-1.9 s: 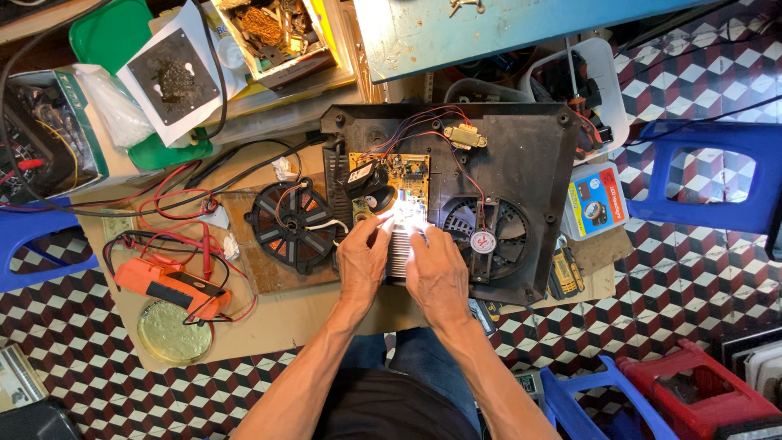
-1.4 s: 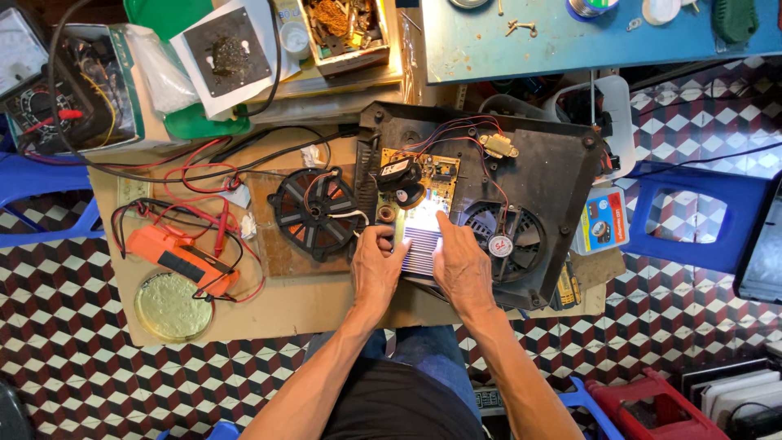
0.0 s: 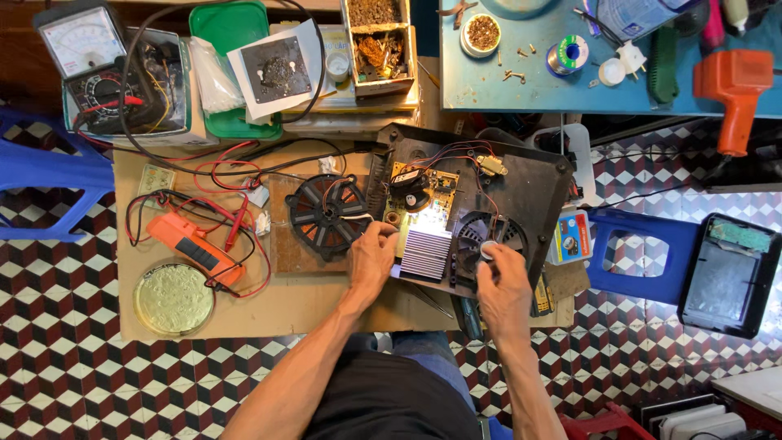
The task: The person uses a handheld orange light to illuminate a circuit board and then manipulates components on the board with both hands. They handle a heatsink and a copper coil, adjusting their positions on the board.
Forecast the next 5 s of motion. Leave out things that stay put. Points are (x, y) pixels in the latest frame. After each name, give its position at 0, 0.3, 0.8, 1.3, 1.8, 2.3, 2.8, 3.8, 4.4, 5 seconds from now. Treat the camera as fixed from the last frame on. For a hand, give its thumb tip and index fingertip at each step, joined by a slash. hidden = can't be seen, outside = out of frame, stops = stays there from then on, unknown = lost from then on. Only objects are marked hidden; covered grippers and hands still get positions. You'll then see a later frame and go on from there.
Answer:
black and orange headlamp: (409, 188) (409, 188) (418, 187) (417, 183) (306, 309) (353, 273) (406, 208) (377, 245) (383, 268) (355, 280)
left hand: (396, 235)/(390, 233) (378, 243)/(372, 240) (444, 199)/(408, 189) (426, 174)/(399, 169) (319, 314)/(290, 286) (366, 286)/(337, 252) (417, 229)/(405, 185) (352, 232)/(367, 243) (368, 255)/(374, 269) (366, 290)/(349, 275)
right hand: (482, 266)/(483, 251) (523, 311)/(514, 315) (535, 327)/(554, 300) (534, 345)/(552, 327) (458, 329)/(470, 304) (453, 269)/(453, 259) (450, 240)/(451, 233) (406, 262)/(411, 243) (384, 283)/(383, 266) (380, 303)/(378, 282)

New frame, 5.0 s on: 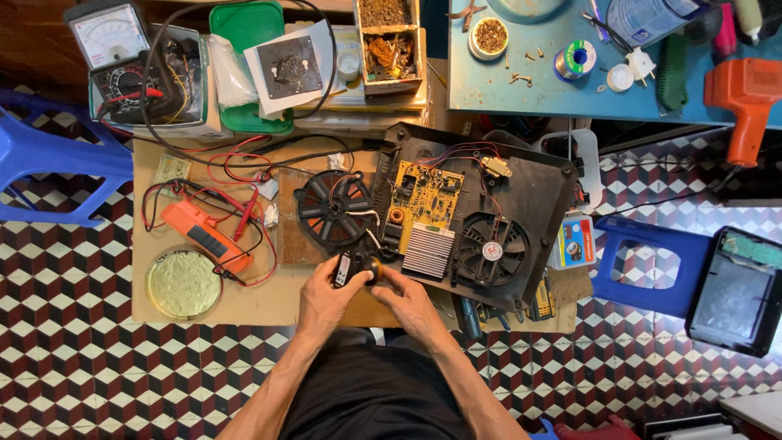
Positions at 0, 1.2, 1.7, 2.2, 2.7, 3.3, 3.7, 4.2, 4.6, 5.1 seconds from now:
black and orange headlamp: (354, 268) (305, 287) stops
left hand: (366, 276)/(349, 262) (409, 219)/(404, 215) (406, 214)/(404, 218) (405, 214)/(402, 220) (402, 217)/(399, 222) (402, 220)/(394, 225) (398, 218)/(397, 222) (399, 217)/(396, 215) stops
right hand: (378, 290)/(377, 271) (422, 211)/(423, 217) (421, 214)/(425, 217) (421, 212)/(426, 217) (421, 213)/(423, 224) stops

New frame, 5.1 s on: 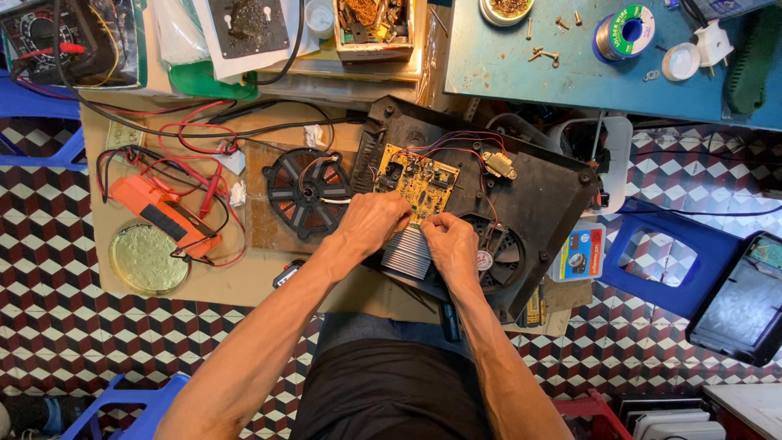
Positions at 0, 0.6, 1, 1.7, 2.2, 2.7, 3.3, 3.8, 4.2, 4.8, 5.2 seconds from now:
left hand: (403, 219)/(398, 216) (400, 217)/(399, 215) (400, 217)/(400, 214) (402, 218)/(401, 216) (392, 215)/(392, 206) (399, 232)/(396, 210) (404, 235)/(401, 212) (413, 225)/(409, 210) (435, 218)/(431, 212) (447, 219)/(443, 212) (447, 214)/(439, 213)
right hand: (425, 222)/(428, 224) (425, 224)/(428, 225) (425, 224)/(427, 224) (425, 224)/(426, 224) (427, 213)/(426, 221) (426, 208)/(428, 223) (430, 210)/(432, 225) (460, 240)/(453, 242) (479, 255)/(470, 254) (487, 252)/(476, 250) (487, 253)/(476, 251)

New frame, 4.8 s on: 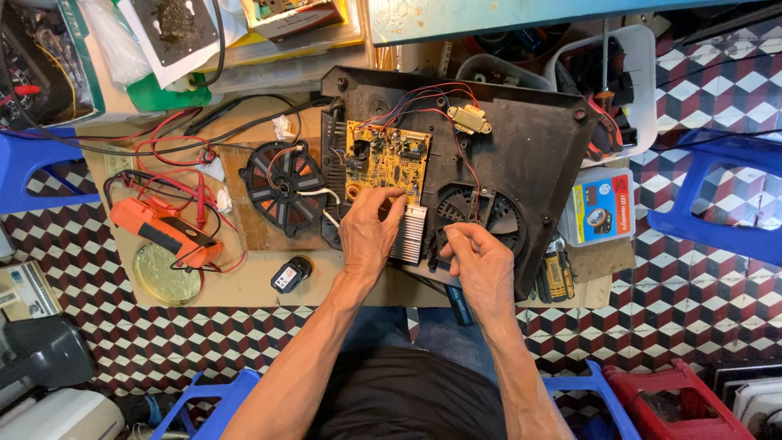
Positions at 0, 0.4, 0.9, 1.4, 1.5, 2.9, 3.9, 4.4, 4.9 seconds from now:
left hand: (403, 200)/(399, 192) (405, 194)/(399, 194) (383, 210)/(375, 196) (371, 225)/(351, 210) (371, 222)/(349, 211) (398, 233)/(371, 166) (334, 224)/(319, 196) (347, 245)/(330, 227) (280, 244)/(275, 232)
right hand: (451, 232)/(442, 231) (451, 234)/(443, 232) (445, 243)/(438, 241) (432, 252)/(427, 250) (429, 254)/(426, 253) (432, 259)/(431, 256) (424, 256)/(429, 241) (418, 236)/(421, 233) (404, 247)/(412, 240)

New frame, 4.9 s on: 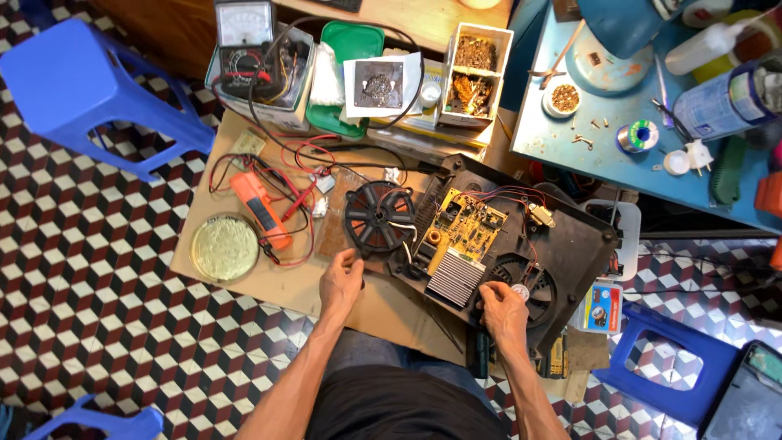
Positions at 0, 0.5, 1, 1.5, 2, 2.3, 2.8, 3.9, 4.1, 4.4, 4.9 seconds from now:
round copper induction coil: (379, 219) (388, 223) (381, 224) (452, 244) (483, 246) (462, 247) (464, 241) (463, 234) stops
left hand: (360, 260)/(351, 252) (366, 228)/(360, 232) (354, 237)/(356, 236) (429, 281)/(431, 261) (463, 259)/(458, 236) (442, 202)/(441, 220) (444, 191)/(436, 220) (447, 194)/(438, 221) (450, 197)/(440, 224) stops
right hand: (484, 287)/(484, 286) (481, 352)/(481, 346) (437, 289)/(435, 287) (486, 235)/(462, 225) (499, 252)/(488, 237) (476, 246)/(468, 233) (497, 232)/(488, 229) (487, 205)/(485, 206) (485, 204)/(484, 207) (480, 202)/(482, 207) (478, 202)/(482, 208)

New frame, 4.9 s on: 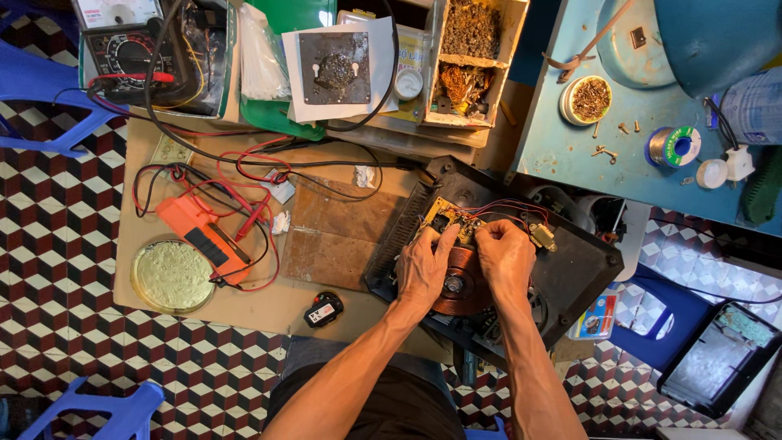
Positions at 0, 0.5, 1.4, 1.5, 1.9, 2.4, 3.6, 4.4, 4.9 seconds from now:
round copper induction coil: (456, 282) (456, 280) (452, 279) (451, 278) (460, 288) (466, 311) (429, 304) (365, 284) (372, 286)
black induction cooker base with circuit board and fan: (495, 263) (495, 263) (495, 263) (495, 263) (495, 263) (495, 263) (455, 255) (382, 240) (396, 241)
left hand: (455, 229)/(437, 249) (453, 228)/(437, 249) (444, 234)/(435, 237) (445, 235)/(435, 238) (452, 244)/(442, 239) (472, 244)/(455, 253) (354, 241)/(344, 262) (292, 223)/(287, 242) (308, 232)/(298, 242)
right hand: (481, 228)/(485, 231) (478, 228)/(482, 234) (469, 223)/(473, 230) (472, 222)/(473, 228) (510, 267)/(511, 257) (497, 311)/(506, 297) (474, 297)/(470, 283) (408, 270)/(406, 257) (408, 276)/(407, 265)

